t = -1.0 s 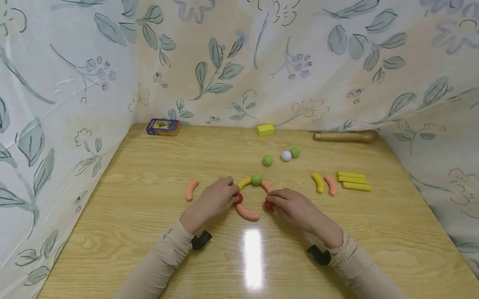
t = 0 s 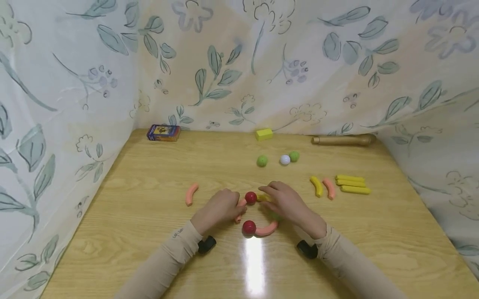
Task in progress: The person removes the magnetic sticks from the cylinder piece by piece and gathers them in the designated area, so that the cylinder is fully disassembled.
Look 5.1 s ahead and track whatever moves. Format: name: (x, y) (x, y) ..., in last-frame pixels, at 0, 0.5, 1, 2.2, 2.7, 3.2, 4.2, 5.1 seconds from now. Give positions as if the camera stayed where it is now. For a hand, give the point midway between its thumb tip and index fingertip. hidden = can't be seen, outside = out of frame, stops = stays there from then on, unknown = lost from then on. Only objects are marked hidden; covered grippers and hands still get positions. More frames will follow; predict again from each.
red magnetic ball: (251, 198) (251, 196) (260, 199) (251, 216) (244, 206) (249, 207) (243, 164) (220, 152)
red magnetic ball: (249, 228) (249, 225) (253, 227) (280, 222) (259, 234) (255, 238) (262, 240) (251, 209)
pink curved magnetic stick: (239, 208) (234, 205) hidden (195, 196) stops
pink curved magnetic stick: (267, 230) (267, 229) (271, 229) hidden (273, 227) (270, 236) (277, 232) (260, 222)
yellow curved magnetic stick: (263, 198) hidden hidden (258, 196) (258, 200) (258, 203) (261, 204) (278, 199)
green magnetic ball: hidden hidden hidden (270, 194) (270, 201) (272, 205) (277, 215) (278, 222)
left hand: (242, 211) (233, 204) (198, 193) (253, 216) (248, 208) (248, 207) (244, 175) (253, 209)
right hand: (262, 198) (253, 198) (256, 197) (274, 206) (270, 204) (271, 209) (275, 213) (272, 228)

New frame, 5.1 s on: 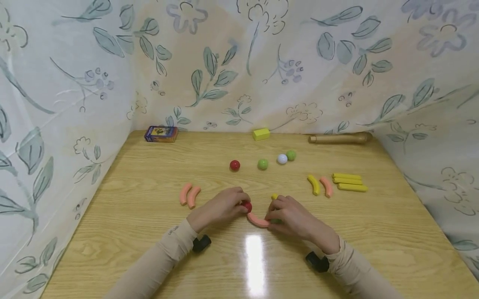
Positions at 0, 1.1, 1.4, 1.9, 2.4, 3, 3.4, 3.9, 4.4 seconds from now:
red magnetic ball: (246, 207) (244, 172) stops
pink curved magnetic stick: (257, 221) (257, 216) (258, 217) (234, 208) (221, 202) (207, 196) (207, 196) (207, 196) hidden
yellow curved magnetic stick: (275, 198) (280, 199) (275, 219) (276, 216) (277, 213) (269, 218) (271, 215) stops
green magnetic ball: (275, 221) (271, 219) (267, 221) (270, 219) (267, 216) (262, 215) (263, 212) (253, 194) hidden
left hand: (250, 208) (254, 210) (258, 219) (237, 209) unknown
right hand: (269, 227) (276, 220) (268, 224) (271, 223) (273, 216) (273, 220) (275, 216) stops

